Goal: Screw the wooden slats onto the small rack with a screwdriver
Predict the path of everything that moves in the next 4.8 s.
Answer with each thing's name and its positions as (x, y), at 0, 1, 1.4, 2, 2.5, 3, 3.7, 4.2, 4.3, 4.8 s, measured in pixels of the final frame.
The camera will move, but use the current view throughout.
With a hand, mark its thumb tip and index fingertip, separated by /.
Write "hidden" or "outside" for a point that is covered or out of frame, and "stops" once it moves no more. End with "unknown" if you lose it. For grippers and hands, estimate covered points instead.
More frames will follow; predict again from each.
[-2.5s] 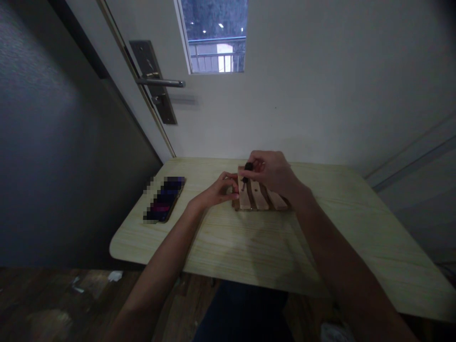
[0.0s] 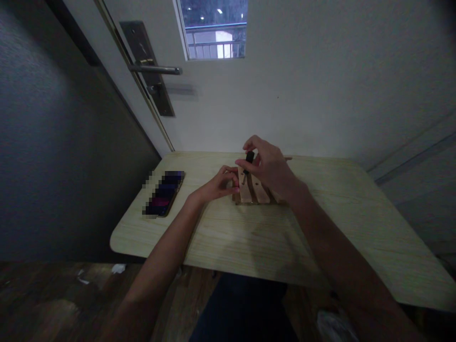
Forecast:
right hand: (238, 163)/(243, 155) (245, 166)/(243, 161) (248, 160)/(240, 158) (246, 163)/(244, 158) (238, 164)/(250, 161) (242, 165)/(252, 163) (243, 165)/(248, 163) (248, 165)/(242, 162) (245, 165)/(245, 162) (247, 166)/(240, 161)

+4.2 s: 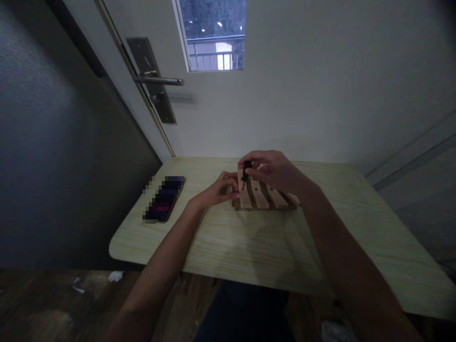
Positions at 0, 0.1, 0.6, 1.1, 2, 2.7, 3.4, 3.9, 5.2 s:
right hand: (247, 171)/(241, 169) (245, 171)/(244, 169) (246, 173)/(239, 167) (240, 172)/(244, 163) (247, 172)/(240, 171) (239, 166)/(239, 165) (244, 169)/(249, 166) (244, 166)/(236, 165) (243, 172)/(240, 166)

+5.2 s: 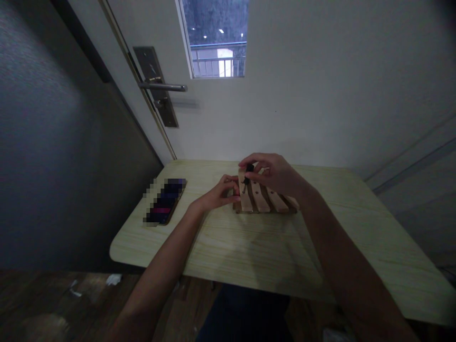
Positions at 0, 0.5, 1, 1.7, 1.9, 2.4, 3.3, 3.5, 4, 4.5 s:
right hand: (244, 176)/(241, 170) (240, 171)/(246, 169) (246, 175)/(247, 173) (242, 174)/(250, 172) (239, 173)/(255, 171) (241, 176)/(254, 175) (242, 177)/(244, 171) (249, 179)/(246, 174) (245, 177)/(247, 172) (245, 174)/(240, 171)

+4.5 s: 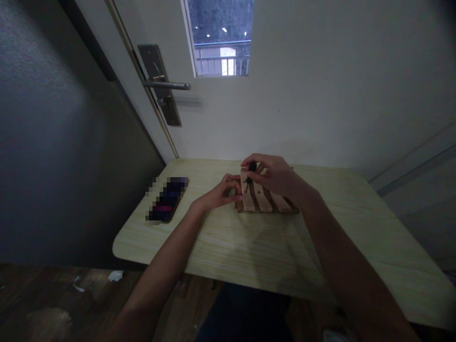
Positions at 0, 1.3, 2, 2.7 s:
right hand: (248, 173)/(243, 170) (242, 173)/(251, 169) (243, 173)/(251, 168) (249, 170)/(258, 171)

